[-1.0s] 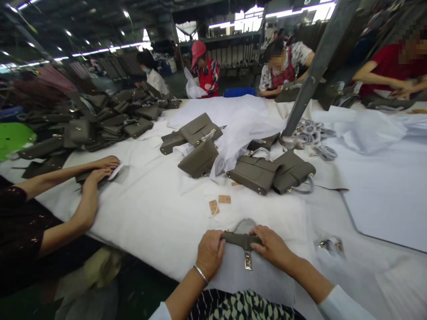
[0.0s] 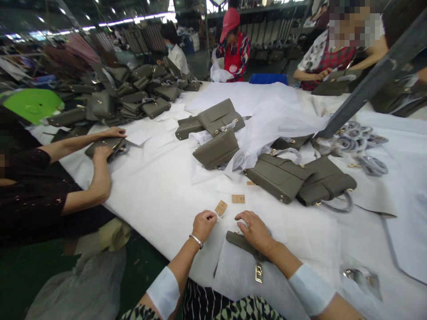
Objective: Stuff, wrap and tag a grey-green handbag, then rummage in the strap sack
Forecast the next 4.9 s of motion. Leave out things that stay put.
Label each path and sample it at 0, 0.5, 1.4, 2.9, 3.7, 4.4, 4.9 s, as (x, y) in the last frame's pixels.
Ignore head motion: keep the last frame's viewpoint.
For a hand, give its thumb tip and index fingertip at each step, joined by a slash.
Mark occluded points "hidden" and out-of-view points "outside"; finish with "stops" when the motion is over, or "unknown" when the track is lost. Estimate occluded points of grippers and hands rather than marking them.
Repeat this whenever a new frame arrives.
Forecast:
grey-green handbag with white wrap: (250, 267) (249, 271) (249, 271) (249, 268) (273, 283) (274, 286) (270, 292)
brown paper hang tag with string: (221, 208) (224, 229) (256, 254) hidden hidden (279, 260) (268, 260)
left hand: (215, 217)/(217, 220) (221, 222)/(219, 224) (225, 239)/(223, 236) (241, 234)/(244, 234) (262, 244)/(263, 245) (273, 259)/(269, 255) (261, 252)/(255, 254)
right hand: (240, 224)/(235, 221) (222, 229)/(221, 229) (245, 237)/(246, 233) (252, 241)/(247, 238) (268, 261)/(263, 262) (272, 262)/(267, 243) (284, 312)/(277, 292)

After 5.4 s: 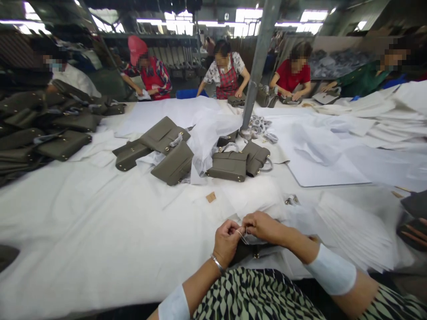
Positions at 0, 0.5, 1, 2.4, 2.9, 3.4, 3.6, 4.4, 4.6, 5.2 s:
grey-green handbag with white wrap: (248, 249) (261, 242) (260, 238) hidden hidden hidden (255, 239) (255, 242) (256, 242) (256, 231)
brown paper hang tag with string: (246, 222) (247, 223) (244, 226) hidden hidden hidden (216, 236) (242, 215) (241, 209) (239, 218)
right hand: (250, 229)/(245, 232) (254, 234)/(252, 234) (253, 232)/(256, 240) unknown

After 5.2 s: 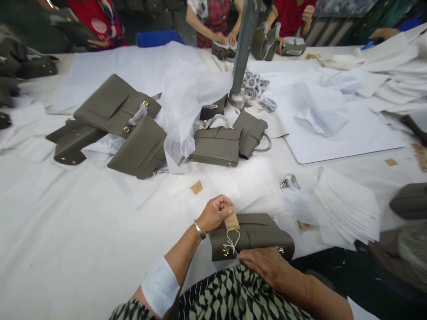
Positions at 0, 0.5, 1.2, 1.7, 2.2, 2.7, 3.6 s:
grey-green handbag with white wrap: (252, 238) (241, 243) (237, 242) (235, 243) (237, 244) (240, 243) (244, 246)
brown paper hang tag with string: (232, 221) (232, 223) (233, 225) (240, 228) (236, 227) (240, 236) hidden
left hand: (235, 212)/(231, 208) (235, 215)/(236, 207) (234, 215)/(235, 208) (235, 214)/(237, 214) (236, 217)/(232, 226) (232, 233)/(230, 230) (232, 245)/(227, 233)
right hand: (248, 267)/(239, 260) (245, 231)/(230, 226) (245, 234)/(237, 231) (250, 233)/(242, 225) (243, 236)/(238, 235) (255, 245)/(243, 240) (240, 232)/(230, 228)

